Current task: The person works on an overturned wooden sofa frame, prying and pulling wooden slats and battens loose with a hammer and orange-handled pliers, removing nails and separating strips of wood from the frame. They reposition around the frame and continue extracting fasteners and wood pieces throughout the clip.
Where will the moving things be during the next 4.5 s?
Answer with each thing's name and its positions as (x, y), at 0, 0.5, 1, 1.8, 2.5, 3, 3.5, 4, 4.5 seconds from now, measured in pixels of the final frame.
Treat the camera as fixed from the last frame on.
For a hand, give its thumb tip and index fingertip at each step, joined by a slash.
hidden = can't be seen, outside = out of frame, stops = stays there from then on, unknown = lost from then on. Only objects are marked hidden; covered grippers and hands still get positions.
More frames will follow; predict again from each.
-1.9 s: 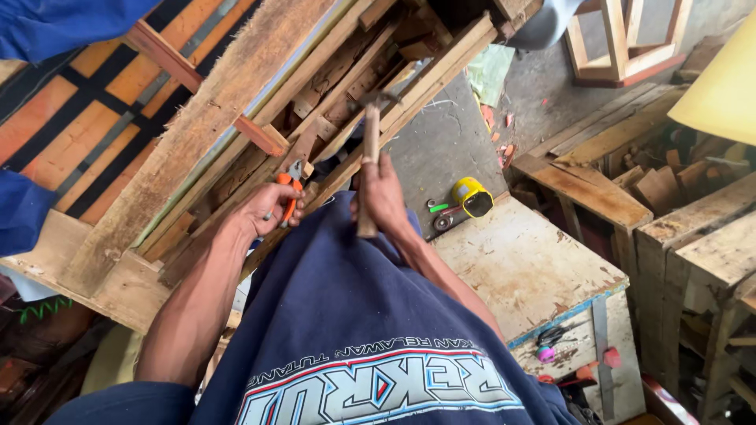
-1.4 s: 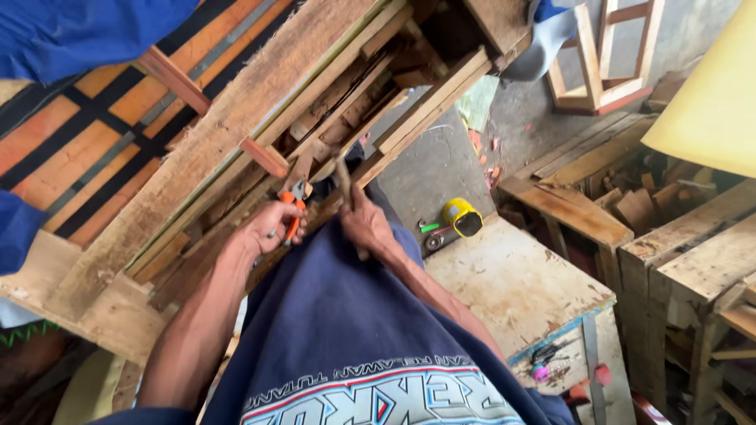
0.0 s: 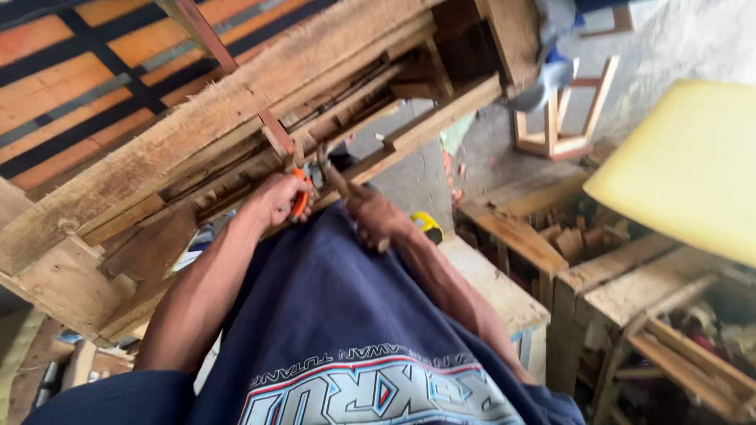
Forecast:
wooden-handled claw hammer: (343, 189) (352, 176) (358, 175) (375, 165) (362, 188) (363, 184) (385, 163) (382, 174) (360, 184)
orange-handled pliers: (301, 189) (305, 186) (311, 183) (273, 182) (288, 183) (290, 176) (290, 182) (290, 189) (289, 194)
left hand: (317, 184)/(318, 193) (319, 181)/(321, 189) (329, 182)/(327, 187) (287, 188)/(287, 188) (296, 187)/(298, 189) (293, 191)/(291, 195) (298, 193)/(297, 200) stops
right hand: (345, 199)/(347, 186) (354, 193)/(355, 184) (361, 190)/(364, 168) (375, 194)/(386, 160) (361, 213)/(371, 183) (371, 207)/(376, 181) (393, 168)/(381, 172) (386, 179)/(377, 184) (375, 196)/(367, 201)

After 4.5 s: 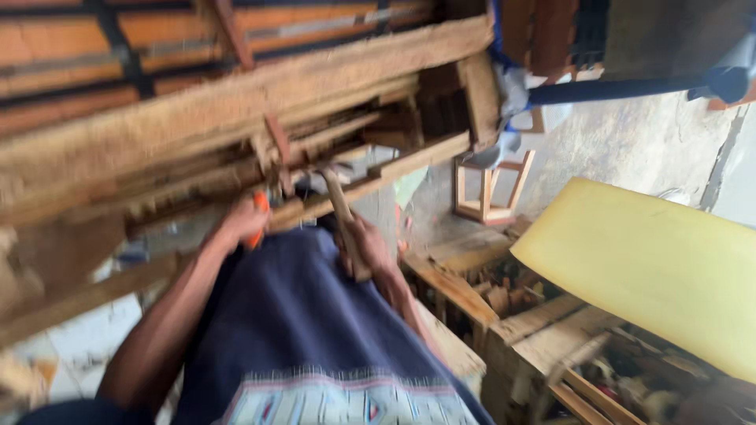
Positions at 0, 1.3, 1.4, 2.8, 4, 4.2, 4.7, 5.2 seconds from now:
wooden-handled claw hammer: (339, 207) (313, 173) (249, 184) (276, 194) (291, 194) (282, 201) (273, 205) (266, 186)
orange-handled pliers: (260, 209) (215, 236) (215, 236) (205, 245) (201, 251) (204, 255) (213, 253) (219, 249)
left hand: (275, 210)/(270, 219) (229, 243)/(204, 227) (230, 242)/(206, 227) (220, 244)/(193, 232) (216, 251)/(188, 241) (219, 252)/(189, 243) (225, 250)/(199, 242) (231, 246)/(203, 238)
right hand: (352, 219)/(343, 225) (279, 209)/(275, 206) (277, 210)/(276, 204) (267, 221)/(265, 223) (255, 219)/(255, 212) (261, 214)/(263, 205) (261, 212)/(266, 201) (253, 217)/(262, 205)

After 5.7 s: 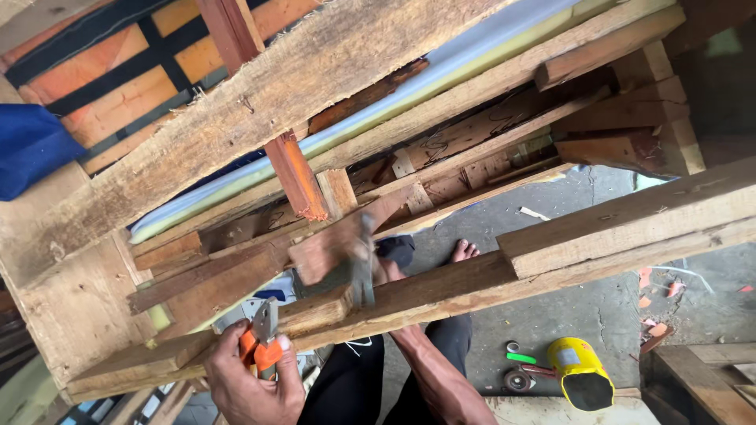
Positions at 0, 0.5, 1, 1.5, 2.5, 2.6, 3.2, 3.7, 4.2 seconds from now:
wooden-handled claw hammer: (364, 266) (451, 265) (562, 415) (273, 268) (309, 209) (305, 211) (288, 209) (276, 215) (286, 212)
orange-handled pliers: (262, 345) (295, 314) (351, 225) (306, 259) hidden hidden outside outside outside
left hand: (286, 336)/(240, 325) (310, 316)/(272, 298) (359, 253)/(346, 236) (313, 273)/(313, 264) (581, 424)/outside (563, 411)/(570, 415) (443, 424)/(448, 420) (482, 414)/(485, 404) (462, 411)/(475, 408)
right hand: (369, 271)/(377, 256) (435, 295)/(447, 278) outside (353, 359)/(295, 282) (282, 197)/(286, 194) (282, 202)/(286, 198) (265, 200)/(272, 190) (258, 214)/(267, 203) (260, 211)/(270, 202)

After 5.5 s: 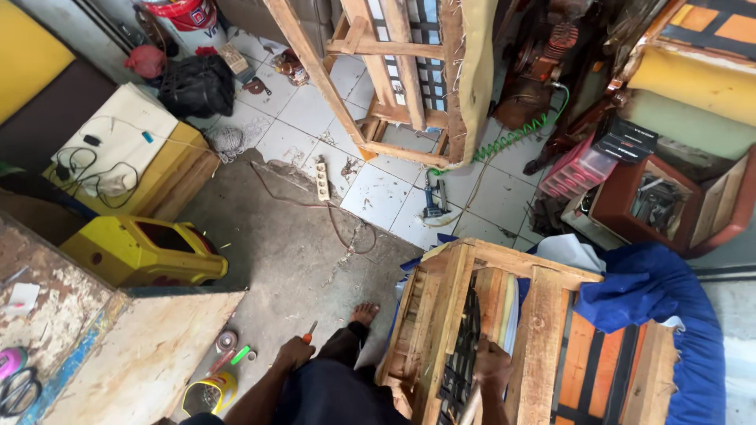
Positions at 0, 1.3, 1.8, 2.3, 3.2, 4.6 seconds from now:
wooden-handled claw hammer: (474, 399) hidden hidden (470, 404) (518, 424) outside
orange-handled pliers: (307, 338) (288, 355) (283, 369) (291, 358) (314, 334) (412, 348)
left hand: (319, 347)/(308, 350) (303, 360)/(293, 363) (313, 361)/(307, 365) (309, 359)/(300, 360) (319, 351)/(309, 342) (414, 366)/(417, 351)
right hand: (482, 334)/(479, 341) (473, 318)/(471, 337) (479, 312)/(479, 334) (474, 302)/(481, 306) outside outside

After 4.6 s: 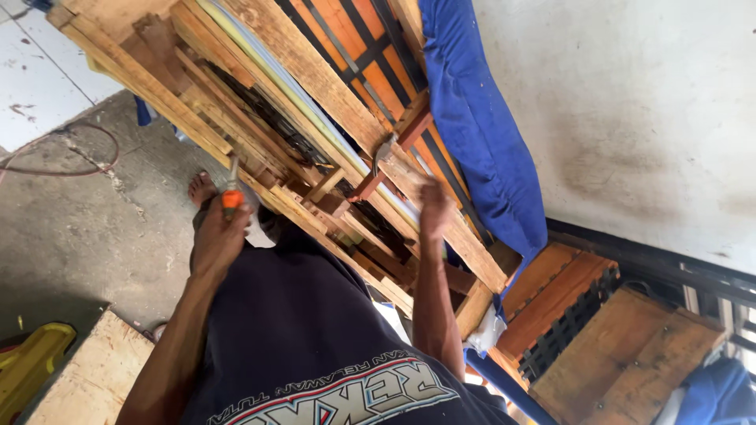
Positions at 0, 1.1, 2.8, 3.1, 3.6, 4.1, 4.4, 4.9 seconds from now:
wooden-handled claw hammer: (404, 175) (520, 152) (429, 141) (430, 136) (423, 157) (426, 157) (433, 136) (446, 114)
orange-handled pliers: (233, 195) (218, 233) (206, 233) (216, 235) (222, 227) (218, 242) (212, 241) (202, 254)
left hand: (250, 205)/(242, 188) (227, 211)/(230, 213) (217, 202)/(218, 215) (223, 212)/(224, 214) (231, 204)/(229, 201) (217, 216)/(221, 214) (215, 217)/(219, 216) (199, 230)/(206, 231)
right hand: (431, 179)/(425, 174) (496, 162)/(501, 152) (422, 125)/(439, 116) (410, 156)/(419, 155) (425, 173)/(425, 156) (435, 162)/(430, 156) (417, 141)/(443, 137) (431, 126)/(448, 112)

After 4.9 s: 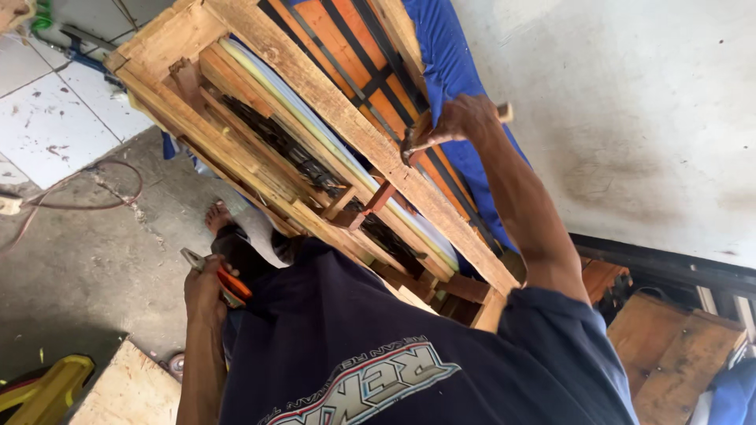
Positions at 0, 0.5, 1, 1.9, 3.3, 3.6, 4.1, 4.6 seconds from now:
wooden-handled claw hammer: (443, 133) (435, 202) (401, 247) (433, 213) stops
orange-handled pliers: (220, 276) (348, 197) (338, 246) (273, 232) (389, 210) (388, 213) (394, 221) (385, 215)
left hand: (216, 253)/(223, 254) (363, 203)/(358, 194) (361, 239)/(356, 245) (276, 206)/(280, 206) (307, 189)/(293, 184) (304, 174)/(267, 169) (312, 186)/(273, 179) (308, 188)/(269, 182)
right hand: (430, 145)/(445, 131) (439, 208)/(447, 199) (407, 256)/(416, 250) (366, 215)/(369, 204) (408, 223)/(398, 210) (400, 219)/(403, 210) (408, 222)/(419, 215) (399, 210)/(399, 208)

